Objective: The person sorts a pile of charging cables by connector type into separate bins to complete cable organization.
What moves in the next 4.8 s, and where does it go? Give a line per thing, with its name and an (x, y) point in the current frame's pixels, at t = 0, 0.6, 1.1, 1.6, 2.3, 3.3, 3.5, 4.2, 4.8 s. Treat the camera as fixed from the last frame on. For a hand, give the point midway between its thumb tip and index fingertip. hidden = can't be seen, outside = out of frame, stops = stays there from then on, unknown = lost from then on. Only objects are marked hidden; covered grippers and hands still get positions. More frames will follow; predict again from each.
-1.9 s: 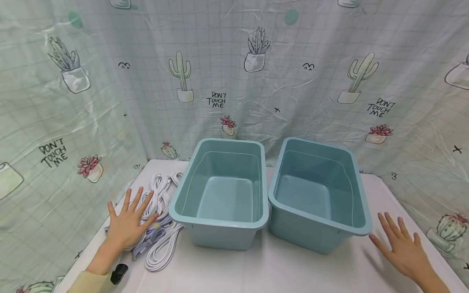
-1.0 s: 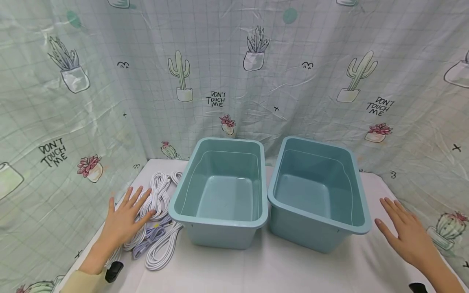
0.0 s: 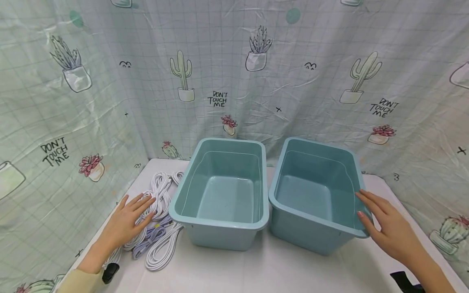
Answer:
coiled white cable: (157, 193) (157, 193) (157, 193) (157, 193) (155, 191) (158, 184) (160, 183) (161, 178) (158, 172)
left hand: (151, 208) (151, 214) (152, 207) (153, 197) (157, 198) (160, 198) (160, 197) (153, 187) (149, 180)
right hand: (356, 205) (339, 208) (334, 208) unknown

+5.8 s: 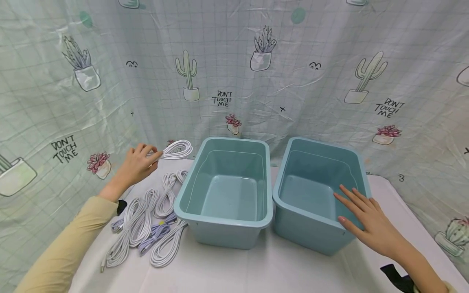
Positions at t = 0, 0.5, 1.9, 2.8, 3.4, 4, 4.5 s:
coiled white cable: (171, 152) (188, 146) (229, 156) (240, 159) (230, 194) stops
left hand: (157, 158) (174, 151) (217, 156) (227, 159) (227, 159) (218, 157) (203, 156)

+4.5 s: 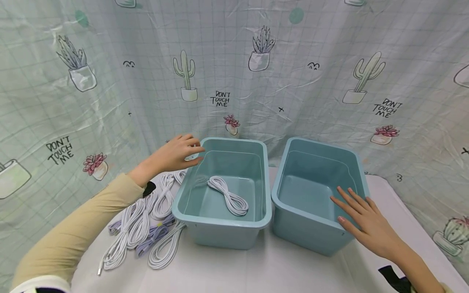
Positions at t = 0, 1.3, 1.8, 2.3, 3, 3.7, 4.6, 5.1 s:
left hand: (200, 157) (156, 176) (151, 195) (161, 213) (172, 236) (174, 243) (171, 242) (166, 240)

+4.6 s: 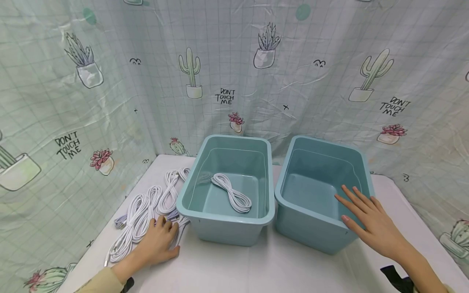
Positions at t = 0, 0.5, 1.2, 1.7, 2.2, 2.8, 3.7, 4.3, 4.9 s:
coiled white cable: (174, 234) (171, 230) (163, 219) (160, 214) (158, 205) (153, 195) (143, 175) (156, 158) (184, 147)
left hand: (175, 238) (170, 235) (161, 225) (158, 220) (152, 213) (141, 204) (129, 186) (140, 166) (167, 156)

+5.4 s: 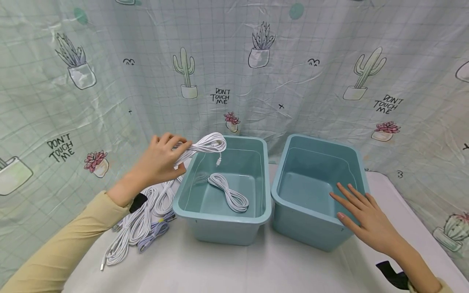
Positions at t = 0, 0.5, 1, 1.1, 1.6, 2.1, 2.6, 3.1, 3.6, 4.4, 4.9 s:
coiled white cable: (199, 147) (211, 148) (217, 150) (217, 150) (223, 177) (231, 194) stops
left hand: (184, 153) (200, 152) (208, 152) (210, 152) (220, 153) (211, 156) (188, 160) (164, 164) (150, 173) (138, 188) (140, 197)

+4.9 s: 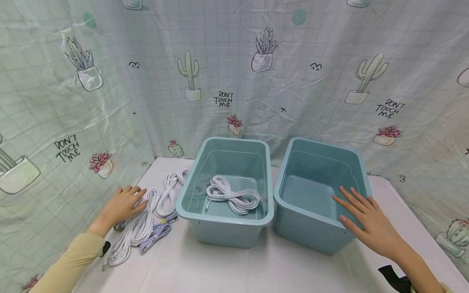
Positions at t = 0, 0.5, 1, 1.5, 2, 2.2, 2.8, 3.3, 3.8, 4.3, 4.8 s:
coiled white cable: (128, 230) (128, 230) (128, 230) (128, 230) (128, 230) (128, 230) (130, 231) (132, 229) (134, 219) (137, 212) (138, 200)
left hand: (144, 197) (147, 202) (150, 204) (149, 204) (148, 204) (150, 203) (159, 209) (157, 210) (158, 205) (160, 193) (156, 182)

